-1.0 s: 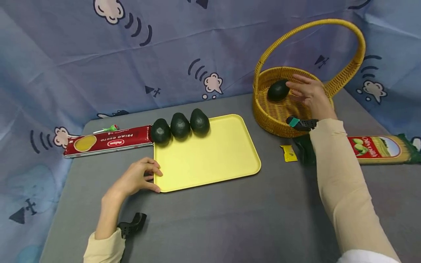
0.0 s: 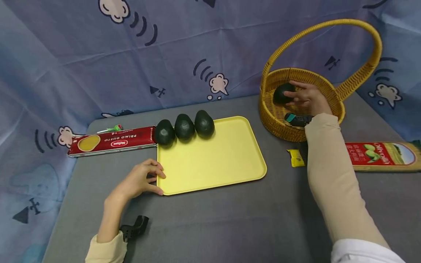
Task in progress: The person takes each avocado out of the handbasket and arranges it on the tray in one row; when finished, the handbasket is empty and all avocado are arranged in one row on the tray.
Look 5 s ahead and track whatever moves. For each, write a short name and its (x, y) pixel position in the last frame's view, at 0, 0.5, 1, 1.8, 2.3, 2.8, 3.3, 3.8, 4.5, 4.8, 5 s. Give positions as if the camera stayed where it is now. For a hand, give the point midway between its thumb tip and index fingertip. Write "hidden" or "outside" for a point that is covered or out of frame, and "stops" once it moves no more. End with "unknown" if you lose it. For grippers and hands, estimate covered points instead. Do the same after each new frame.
dark green avocado: (284, 94) (284, 107) (283, 108) (288, 105) (289, 103) (286, 102) (266, 105) (240, 121) (227, 124) (226, 119) (224, 119)
right hand: (294, 88) (293, 101) (292, 102) (298, 100) (298, 99) (296, 98) (278, 104) (250, 119) (236, 121) (235, 116) (234, 116)

